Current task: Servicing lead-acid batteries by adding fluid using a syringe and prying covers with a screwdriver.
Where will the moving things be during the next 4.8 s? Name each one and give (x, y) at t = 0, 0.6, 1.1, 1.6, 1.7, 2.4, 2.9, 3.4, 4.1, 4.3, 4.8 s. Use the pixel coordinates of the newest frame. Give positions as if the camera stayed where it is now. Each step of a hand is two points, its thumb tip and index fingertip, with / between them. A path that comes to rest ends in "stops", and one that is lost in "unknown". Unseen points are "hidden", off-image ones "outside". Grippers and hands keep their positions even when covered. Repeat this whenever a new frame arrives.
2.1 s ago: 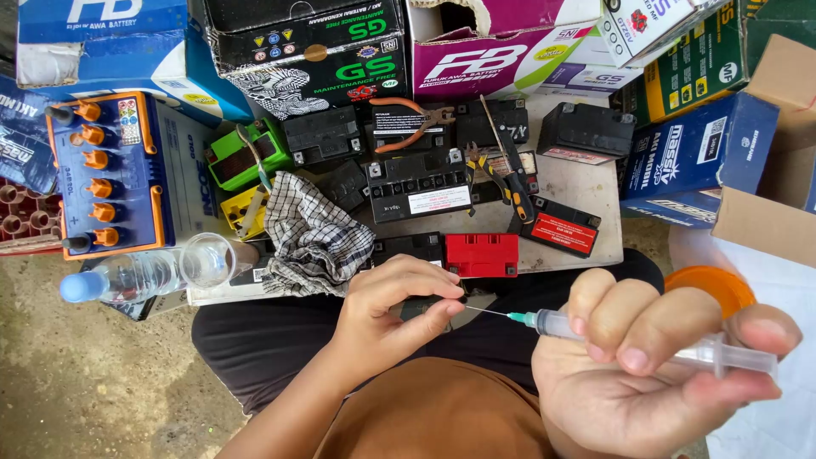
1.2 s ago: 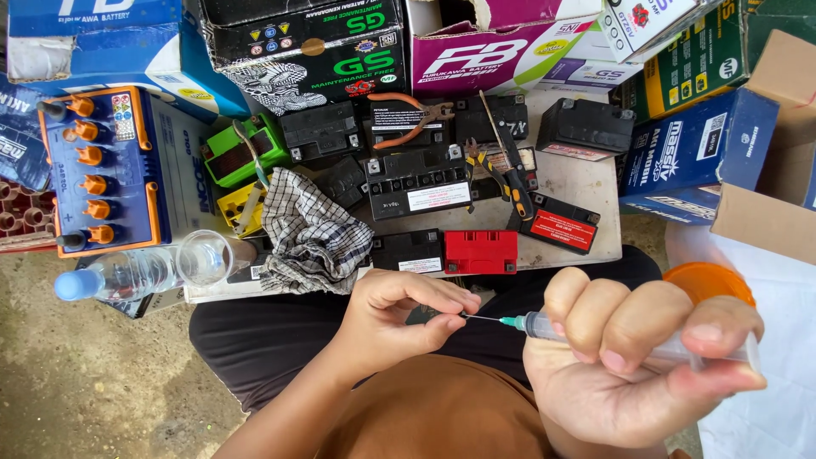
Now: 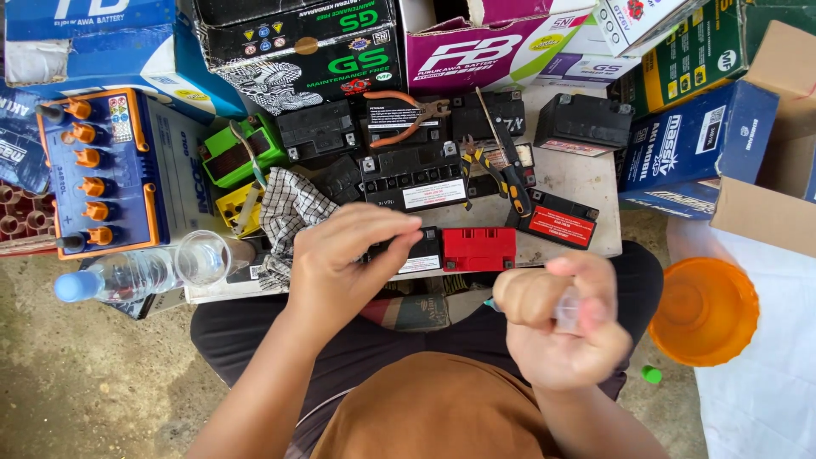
clear syringe with green needle hub: (561, 309) (543, 268) (558, 255) (563, 258) (564, 258) (559, 259) (557, 259) (555, 257) (511, 267) (480, 276) (451, 252)
left hand: (414, 241)/(416, 222) (457, 169)/(461, 169) (462, 175)/(468, 173) (455, 170)/(461, 166) (456, 171)/(461, 164) (465, 163)/(458, 164) (459, 173)/(462, 171) (449, 171)/(464, 169) (393, 211)/(412, 186) (358, 243)/(359, 218) (355, 217)/(357, 196)
right hand: (584, 305)/(554, 267) (565, 270)/(566, 224) (593, 255)/(596, 219) (586, 259)/(593, 229) (586, 260)/(593, 230) (576, 267)/(593, 243) (567, 265)/(591, 243) (565, 261)/(584, 239) (505, 279)/(521, 263) (475, 289)/(485, 274) (428, 282)/(405, 280)

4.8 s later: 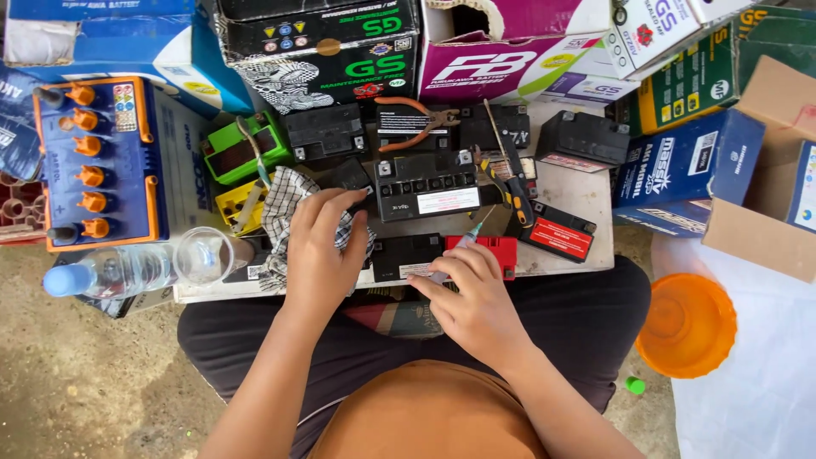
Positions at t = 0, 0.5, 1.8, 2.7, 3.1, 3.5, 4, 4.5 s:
clear syringe with green needle hub: (456, 251) (469, 229) (318, 184) (341, 176) (342, 177) (342, 172) (341, 167) (340, 162)
black battery cover strip: hidden hidden hidden (535, 164) (419, 177) (413, 178) hidden hidden
left hand: (361, 213)/(366, 191) (360, 237)/(364, 215) (317, 206)/(304, 182) (346, 204)/(352, 185) (339, 196)/(342, 163) (378, 183)/(356, 147) (380, 182)/(361, 147) (378, 182)/(368, 145)
right hand: (432, 281)/(410, 278) (464, 259)/(447, 258) (537, 166)/(538, 150) (546, 147)/(546, 141) (453, 180)/(445, 183) (457, 186)/(435, 183) (457, 171)/(460, 136) (448, 176)/(460, 121)

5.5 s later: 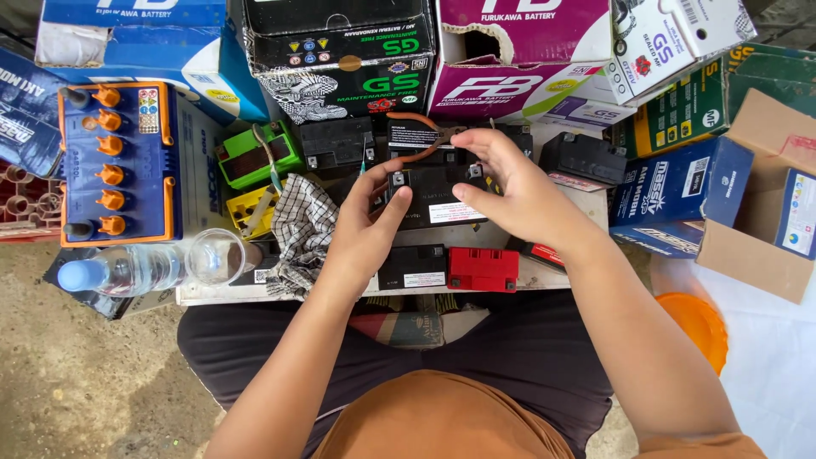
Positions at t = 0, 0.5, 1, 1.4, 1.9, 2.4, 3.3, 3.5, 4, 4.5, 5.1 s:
black battery with white label: (436, 195) (435, 195) (433, 190) (435, 193) (433, 196) (435, 202) (439, 204) (440, 207) (441, 215) (623, 218) (619, 216)
left hand: (409, 188)/(402, 163) (403, 188)/(400, 158) (408, 190)/(403, 161) (401, 191)/(393, 158) (411, 190)/(399, 158) (439, 188)/(416, 156) (403, 186)/(410, 157) (407, 188)/(415, 161) (407, 195)/(419, 168) (605, 187)/(619, 160) (606, 191)/(610, 177)
right hand: (458, 196)/(453, 140) (453, 187)/(456, 142) (450, 183)/(451, 146) (459, 181)/(452, 143) (462, 182)/(459, 154) (464, 197)/(468, 168) (438, 236)/(458, 206) (437, 238)/(457, 207) (441, 248)/(459, 217) (614, 244)/(650, 226) (611, 237)/(643, 219)

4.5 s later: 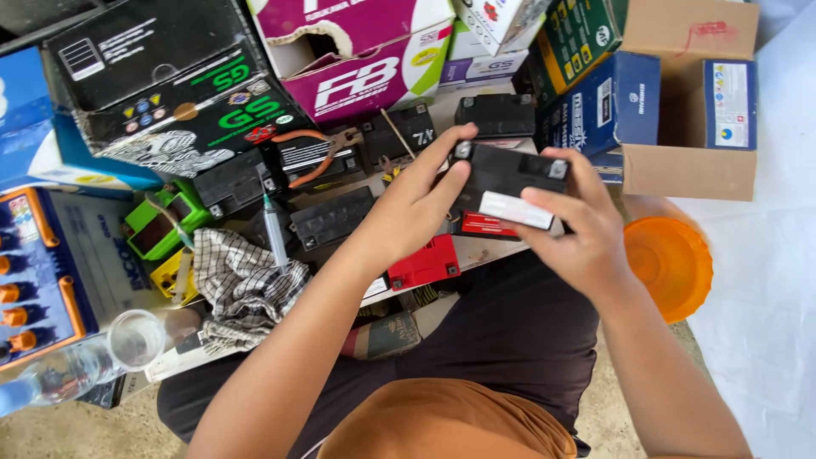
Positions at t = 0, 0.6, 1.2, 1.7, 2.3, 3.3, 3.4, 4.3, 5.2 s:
black battery with white label: (507, 186) (538, 170) (530, 174) (534, 175) (529, 173) (512, 169) stops
black battery with red label: (487, 224) (487, 224) (487, 224) (487, 224) (487, 224) (487, 224) (487, 224) (499, 230) (359, 241)
left hand: (462, 167)/(475, 130) (507, 153)/(513, 135) (502, 167)/(507, 144) (508, 171)/(510, 144) (505, 171)/(505, 138) (424, 264)/(442, 249) (401, 298)/(409, 277) (330, 300)/(336, 284) (293, 295)/(272, 270)
right hand: (509, 216)/(527, 190) (533, 196)/(554, 169) (526, 204)/(547, 176) (533, 200)/(551, 173) (553, 166)/(565, 152) (517, 207)/(549, 183) (497, 233)/(513, 201) (487, 259)/(509, 207) (372, 274)/(348, 206)

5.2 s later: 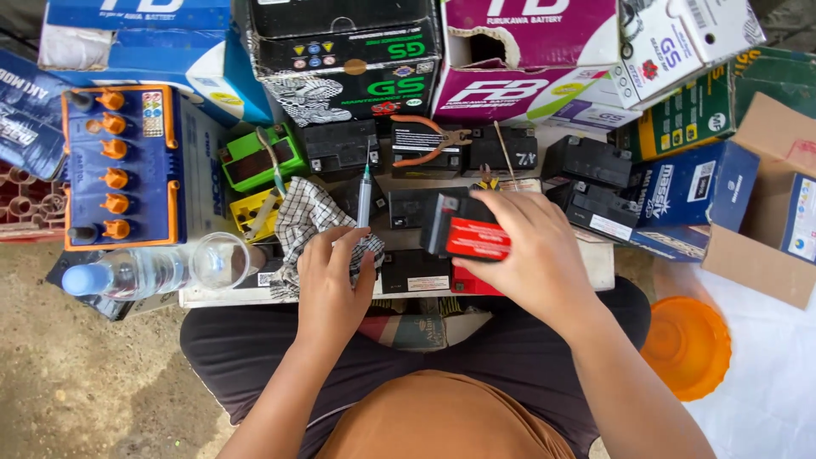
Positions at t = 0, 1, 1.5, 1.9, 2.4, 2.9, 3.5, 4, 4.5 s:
black battery with red label: (469, 228) (435, 195) stops
screwdriver with black and orange handle: (506, 158) (506, 158) (506, 158) (536, 188) (557, 229) (570, 243) (572, 243) (568, 238) (581, 230)
left hand: (370, 259)/(364, 229) (376, 254)/(367, 222) (404, 246)/(404, 213) (432, 223)/(429, 184) (445, 217)/(424, 163) stops
right hand: (466, 263)/(476, 193) (528, 218)/(569, 181) (509, 232)/(550, 198) (544, 229)/(556, 210) (591, 256)/(593, 238) (600, 268)/(610, 257) (603, 271)/(612, 248) (599, 258)/(602, 244) (613, 248)/(616, 230)

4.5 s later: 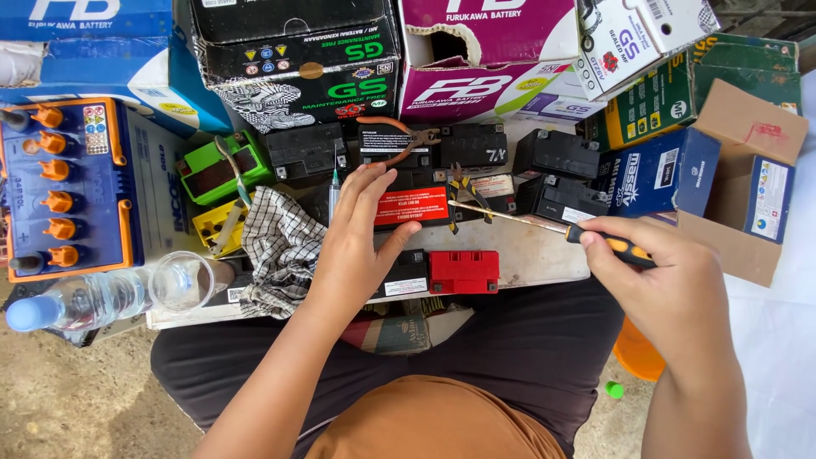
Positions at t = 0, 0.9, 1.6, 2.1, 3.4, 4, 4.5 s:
screwdriver with black and orange handle: (555, 229) (558, 220) (562, 223) (476, 155) (509, 175) (493, 148) (493, 148)
left hand: (418, 225)/(394, 172) (419, 225)/(388, 167) (391, 239)/(372, 160) (398, 237)/(364, 161) (400, 237)/(376, 169) (416, 226)/(377, 169) (415, 223)/(379, 167)
right hand: (588, 245)/(590, 226) (596, 228)/(597, 209) (599, 249)/(602, 229) (446, 198)/(486, 168) (494, 212)/(510, 194) (467, 210)/(479, 200) (478, 214)/(493, 210)

